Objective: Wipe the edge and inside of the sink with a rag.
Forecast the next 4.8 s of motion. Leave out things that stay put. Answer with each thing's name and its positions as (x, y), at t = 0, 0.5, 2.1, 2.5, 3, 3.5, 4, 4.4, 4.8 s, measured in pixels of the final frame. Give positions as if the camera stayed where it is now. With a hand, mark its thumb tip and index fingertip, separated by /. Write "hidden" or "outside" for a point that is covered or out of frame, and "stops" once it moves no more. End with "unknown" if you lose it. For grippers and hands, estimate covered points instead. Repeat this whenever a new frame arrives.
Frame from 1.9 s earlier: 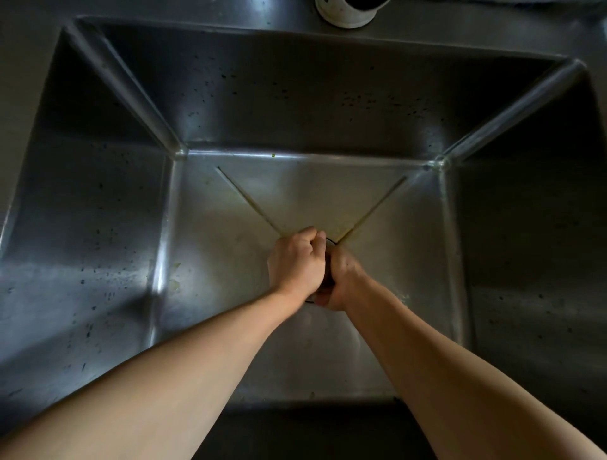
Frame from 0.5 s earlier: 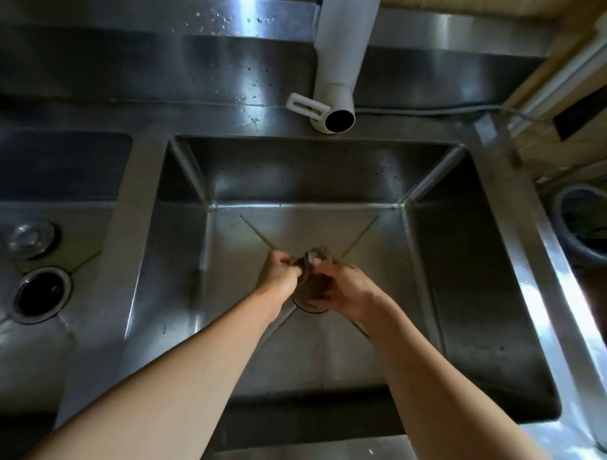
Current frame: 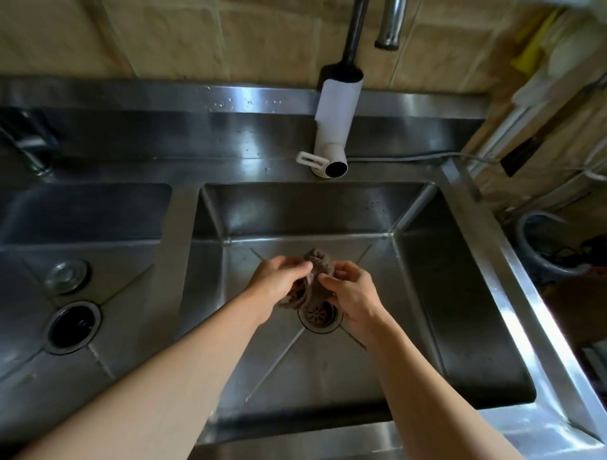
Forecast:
gray-brown rag: (310, 281) (267, 265) (221, 244) (207, 234) (204, 251) (212, 276) (194, 296) (214, 307) (188, 323)
left hand: (310, 264)/(306, 262) (253, 255)/(244, 250) (168, 238)/(175, 219) (170, 240)/(175, 221) (169, 240)/(175, 221) (168, 278)/(173, 252) (168, 273)/(174, 253) (168, 274)/(175, 254) (151, 301)/(164, 271)
right hand: (317, 280)/(319, 271) (290, 257)/(272, 258) (214, 249)/(214, 233) (203, 228)/(201, 229) (207, 243)/(198, 247) (210, 266)/(207, 270) (192, 288)/(186, 287) (217, 295)/(215, 291) (189, 312)/(177, 303)

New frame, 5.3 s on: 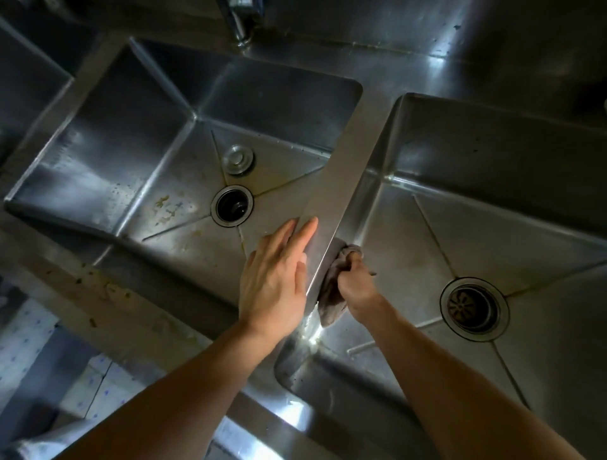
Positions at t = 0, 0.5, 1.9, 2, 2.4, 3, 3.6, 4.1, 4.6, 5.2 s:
gray-brown rag: (335, 283) (329, 299) (333, 387) (337, 382) (336, 369) (389, 403) outside (447, 436) outside outside
left hand: (301, 251)/(310, 217) (303, 250)/(311, 216) (278, 300)/(288, 261) (276, 298)/(288, 260) (279, 296)/(287, 258) (309, 315)/(302, 267) (361, 372)/(359, 322) (378, 378)/(370, 348) (486, 424)/(472, 381) (479, 427)/(464, 420)
right hand: (346, 278)/(340, 257) (335, 299)/(341, 265) (306, 370)/(289, 362) (306, 357)/(295, 355) (303, 342)/(301, 329) (356, 372)/(351, 378) (425, 446)/outside (425, 418)/(404, 410) outside outside

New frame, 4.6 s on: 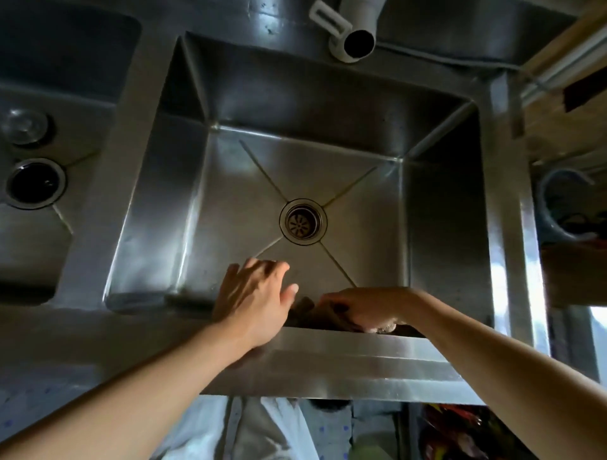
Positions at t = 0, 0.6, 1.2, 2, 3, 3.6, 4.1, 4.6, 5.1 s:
gray-brown rag: (349, 321) (381, 323) (379, 317) (395, 319) (416, 277) (406, 270) (446, 308) (419, 316) (425, 307)
left hand: (296, 279)/(290, 260) (293, 284)/(288, 286) (332, 295)/(326, 287) (372, 299)/(363, 289) (375, 260)/(368, 256) (396, 243)/(409, 244) (456, 295)/(453, 282) (422, 307)/(427, 304) (426, 300)/(441, 302)
right hand: (342, 310)/(313, 315) (381, 317)/(360, 330) (372, 313)/(362, 316) (403, 313)/(405, 319) (417, 265)/(430, 260) (437, 260)/(438, 255) (515, 267)/(532, 242) (517, 268)/(533, 249) (514, 269)/(529, 252)

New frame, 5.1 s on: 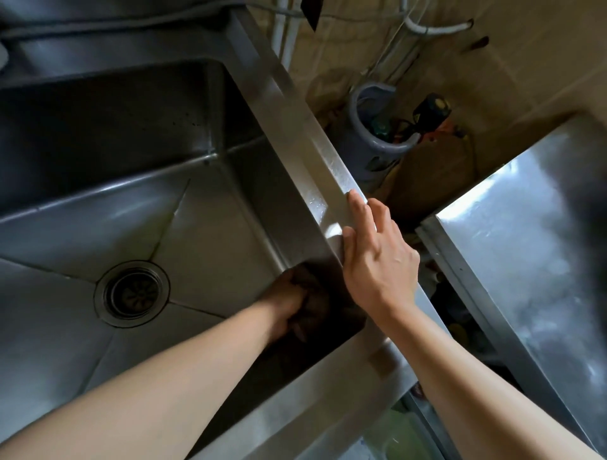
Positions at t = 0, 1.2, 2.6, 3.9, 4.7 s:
gray-brown rag: (309, 304) (292, 234) (255, 213) (233, 116) (242, 199)
left hand: (307, 294)/(322, 286) (287, 219)/(280, 200) (245, 194)/(247, 192) (224, 95)/(218, 80) (233, 181)/(226, 175)
right hand: (347, 226)/(354, 196) (320, 204)/(324, 155) (282, 133)/(287, 86) (277, 137)/(288, 79) (284, 137)/(290, 88)

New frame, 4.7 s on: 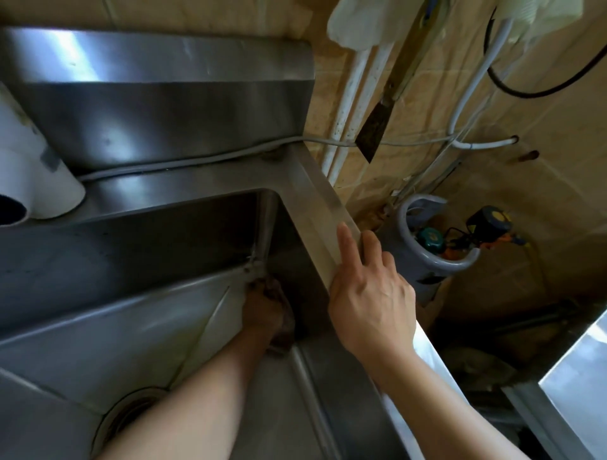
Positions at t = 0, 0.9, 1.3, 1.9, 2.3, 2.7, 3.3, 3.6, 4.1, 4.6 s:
gray-brown rag: (280, 313) (265, 295) (268, 303) (307, 400) (317, 451) outside outside outside outside outside
left hand: (273, 294)/(266, 284) (260, 273)/(252, 262) (267, 291)/(262, 271) (300, 396)/(298, 370) (316, 442)/(320, 407) outside outside outside outside outside
right hand: (338, 270)/(347, 222) (340, 272)/(346, 223) (341, 269)/(346, 224) (366, 331)/(370, 270) (413, 387)/(414, 327) (415, 400)/(416, 340) (414, 408)/(415, 346) outside/(304, 449) outside outside

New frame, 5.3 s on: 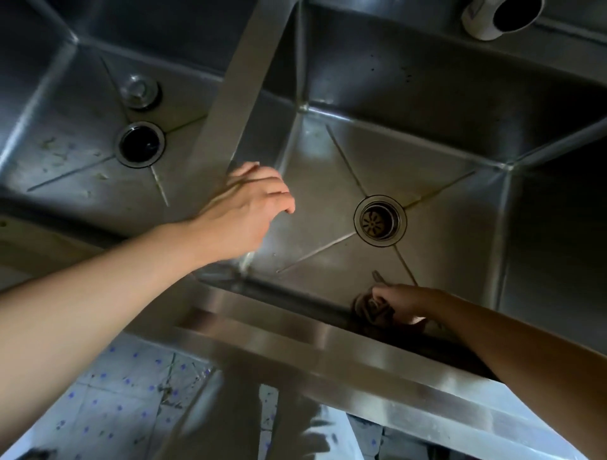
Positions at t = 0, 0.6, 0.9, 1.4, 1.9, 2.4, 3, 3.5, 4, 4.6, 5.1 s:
gray-brown rag: (374, 309) (313, 292) (279, 283) (262, 269) (255, 264) (268, 219) (307, 114) (277, 188) (254, 263) (253, 271) (332, 281)
left hand: (260, 216)/(283, 210) (248, 196)/(259, 198) (247, 196)/(261, 199) (244, 197)/(262, 198) (234, 137)/(255, 114) (253, 102)/(265, 77) (255, 76)/(260, 56) (253, 85)/(258, 61) (234, 117)/(251, 97) (230, 132)/(245, 97) (232, 130)/(245, 94)
right hand: (395, 318)/(377, 304) (318, 288)/(308, 279) (280, 274)/(273, 264) (260, 256)/(259, 249) (250, 255)/(258, 248) (277, 214)/(286, 200) (294, 123)/(305, 100) (277, 180)/(284, 167) (256, 256)/(250, 246) (260, 271)/(253, 264) (327, 278)/(313, 269)

